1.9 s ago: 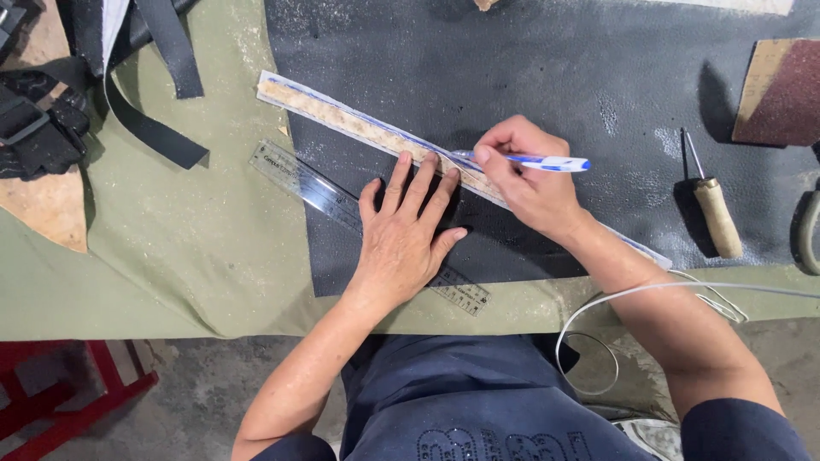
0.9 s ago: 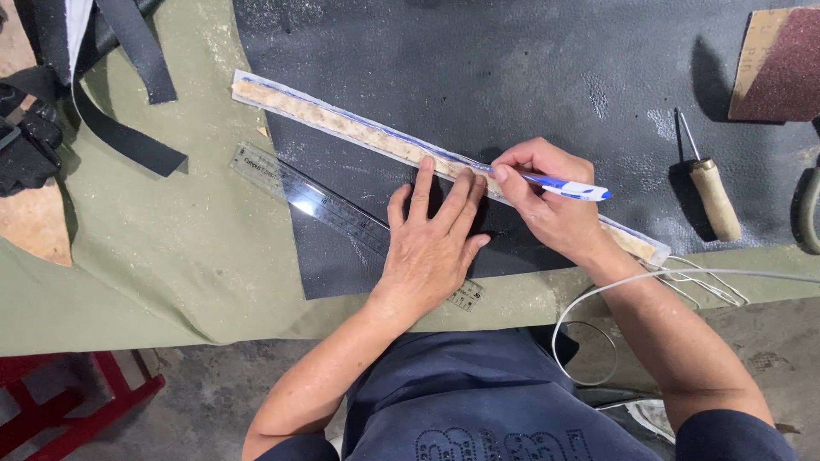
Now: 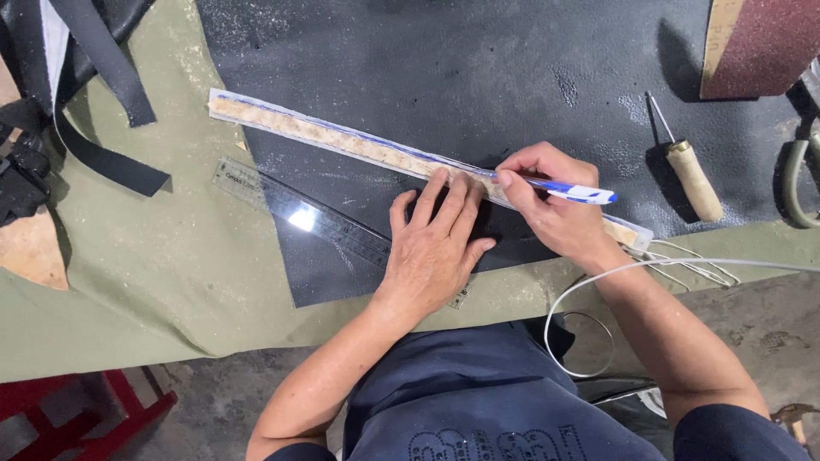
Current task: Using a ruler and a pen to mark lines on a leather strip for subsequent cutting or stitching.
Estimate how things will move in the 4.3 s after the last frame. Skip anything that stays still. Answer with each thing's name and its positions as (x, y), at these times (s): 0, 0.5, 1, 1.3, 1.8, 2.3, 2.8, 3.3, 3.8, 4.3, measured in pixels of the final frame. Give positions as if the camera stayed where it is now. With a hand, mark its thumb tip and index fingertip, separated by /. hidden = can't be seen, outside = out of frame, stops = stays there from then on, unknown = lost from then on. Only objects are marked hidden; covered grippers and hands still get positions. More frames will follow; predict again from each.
blue and white ballpoint pen: (545, 186) (568, 190) (550, 186) (774, 90) (655, 148) (566, 191) (572, 189) (562, 185) (455, 138) (438, 134)
left hand: (495, 243)/(480, 187) (501, 246)/(495, 191) (500, 246)/(498, 197) (499, 243)/(499, 196) (504, 246)/(500, 199) (516, 251)/(503, 196) (515, 250)/(505, 194) (373, 148)/(384, 124) (345, 157)/(350, 112) (340, 154)/(340, 138)
right hand: (502, 168)/(503, 172) (532, 173)/(524, 172) (529, 176)/(525, 182) (700, 95)/(732, 85) outside (526, 178)/(524, 183) (535, 168)/(531, 186) (537, 173)/(517, 165) (419, 171)/(424, 141) (402, 174)/(405, 140)

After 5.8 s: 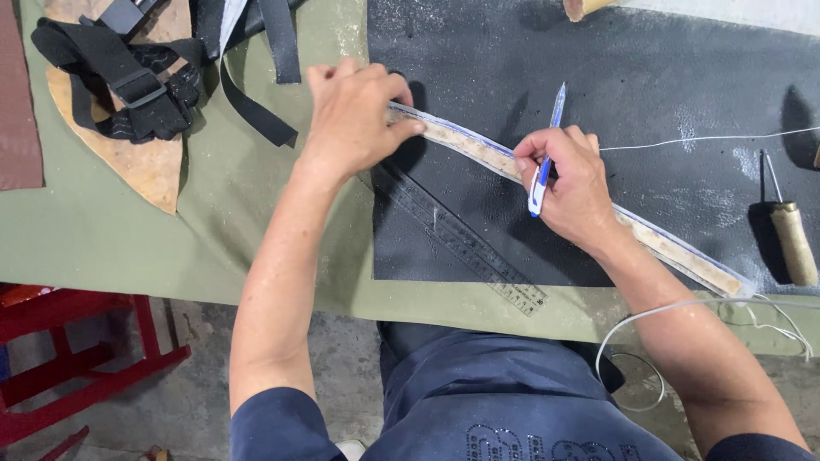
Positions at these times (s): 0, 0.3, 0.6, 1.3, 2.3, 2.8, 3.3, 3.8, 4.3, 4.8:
blue and white ballpoint pen: (548, 151) (548, 148) (545, 149) (547, 149) (589, 247) (574, 225) (582, 200) (599, 199) (605, 213) (601, 222)
stitched black leather strip with pale backing: (551, 182) (553, 182) (557, 186) (560, 187) (548, 219) (550, 223) (543, 225) (547, 216) (550, 225) (545, 240)
left hand: (422, 123)/(408, 108) (438, 126)/(426, 124) (435, 118)/(417, 118) (423, 111)/(418, 87) (437, 229)/(441, 155) (458, 200)/(462, 159) (445, 152)/(446, 134) (531, 189)/(513, 146) (493, 152)/(484, 117) (470, 128)/(462, 102)
right hand: (522, 159)/(522, 158) (511, 166)/(518, 153) (511, 164)/(521, 161) (515, 164)/(527, 165) (550, 222)/(547, 238) (526, 251)/(546, 236) (522, 229)/(549, 224) (537, 209)/(564, 211) (543, 220)/(569, 225) (543, 232)/(569, 239)

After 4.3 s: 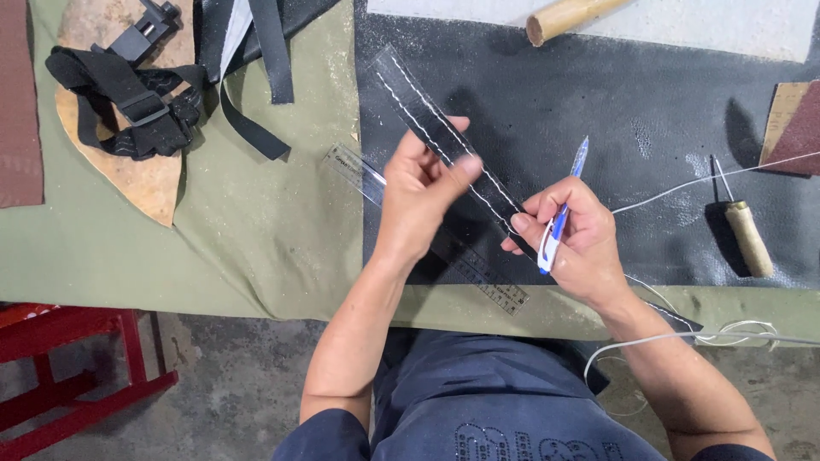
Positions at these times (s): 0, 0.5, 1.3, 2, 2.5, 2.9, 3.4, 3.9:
blue and white ballpoint pen: (565, 205) (564, 215) (565, 212) (637, 222) (700, 220) (750, 219) (804, 218) outside
stitched black leather strip with pale backing: (525, 227) (522, 241) (510, 223) (481, 195) (485, 202) (500, 203) stops
left hand: (467, 156)/(458, 127) (445, 136)/(438, 114) (378, 84)/(401, 85) (380, 108)/(373, 84) (378, 113)/(340, 89) (366, 127)/(329, 91) (461, 237)/(465, 236) unknown
right hand: (515, 218)/(538, 222) (517, 230)/(541, 235) (522, 230)/(540, 229) (606, 239)/(601, 231) unknown

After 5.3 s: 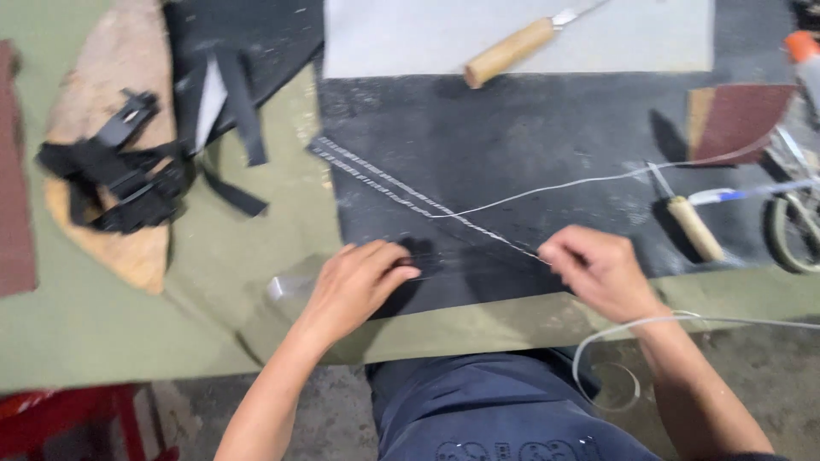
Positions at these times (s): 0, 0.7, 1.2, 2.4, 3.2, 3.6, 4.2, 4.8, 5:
blue and white ballpoint pen: (756, 192) (746, 191) (759, 193) (504, 232) (441, 198) (426, 186) (424, 178) stops
stitched black leather strip with pale backing: (459, 225) (459, 225) (459, 225) (477, 240) (478, 259) (474, 256) (466, 244) stops
clear plastic ruler: (378, 271) (353, 256) (341, 271) (316, 263) (317, 266) (317, 265) (315, 258) stops
left hand: (416, 280)/(406, 271) (373, 261)/(351, 236) (367, 271)/(343, 247) (336, 266)/(313, 246) (350, 257)/(320, 233) (378, 217)/(367, 199) (374, 211)/(368, 199) stops
right hand: (543, 252)/(545, 260) (747, 195)/(738, 185) (742, 180)/(750, 185) (490, 257)/(494, 241) (435, 224)/(429, 215) (423, 207)/(419, 198) stops

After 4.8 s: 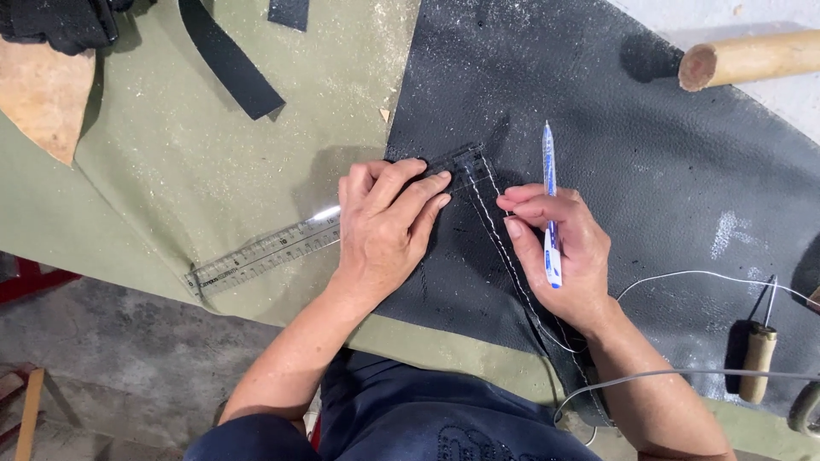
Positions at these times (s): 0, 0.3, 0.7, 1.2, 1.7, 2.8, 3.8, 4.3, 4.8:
blue and white ballpoint pen: (551, 205) (550, 205) (548, 206) (549, 206) (547, 211) (600, 204) (589, 199) stops
clear plastic ruler: (337, 223) (338, 222) (337, 223) (338, 224) (338, 231) (367, 280) stops
left hand: (444, 194)/(446, 180) (445, 193)/(447, 180) (444, 192)/(447, 180) (446, 194)/(449, 183) (447, 198)/(449, 185) (471, 250)/(472, 240) (470, 246)/(471, 240) (471, 248)/(472, 245) (472, 248)/(468, 248)
right hand: (516, 220)/(521, 209) (515, 219)/(521, 209) (513, 218)/(517, 211) (515, 219)/(518, 212) (514, 222)/(515, 217) (579, 213)/(577, 189) (569, 209)/(567, 189) (569, 209)/(565, 191) unknown

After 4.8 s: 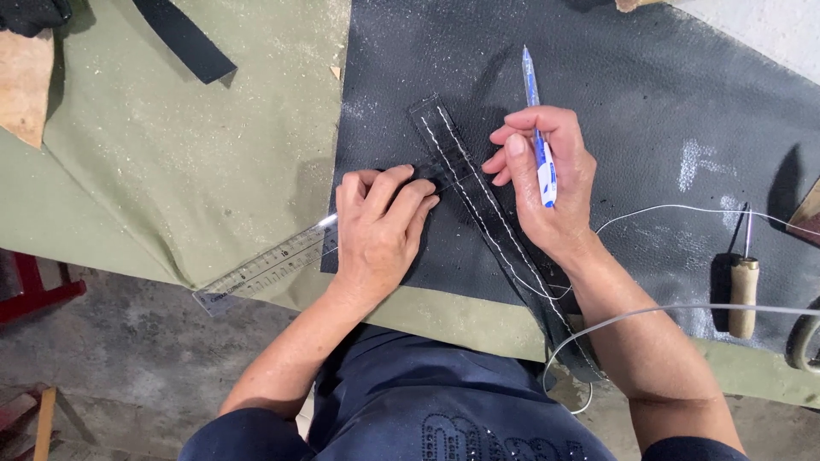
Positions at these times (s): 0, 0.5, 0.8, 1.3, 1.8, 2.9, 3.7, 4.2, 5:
blue and white ballpoint pen: (537, 128) (536, 128) (536, 129) (534, 128) (534, 127) (535, 127) (534, 127) (571, 263) (558, 268)
stitched black leather strip with pale backing: (507, 242) (507, 242) (507, 242) (507, 242) (507, 242) (507, 242) (507, 242) (507, 242) (499, 262)
clear plastic ruler: (333, 233) (335, 235) (327, 224) (315, 198) (314, 194) (310, 192) (306, 199) (342, 163) (350, 263)
left hand: (434, 193)/(430, 193) (435, 195)/(430, 188) (426, 176)/(422, 158) (413, 148)/(410, 128) (409, 147)/(410, 126) (405, 152)/(407, 132) (412, 145)/(398, 96) (426, 129)/(430, 69) (440, 216)/(434, 165)

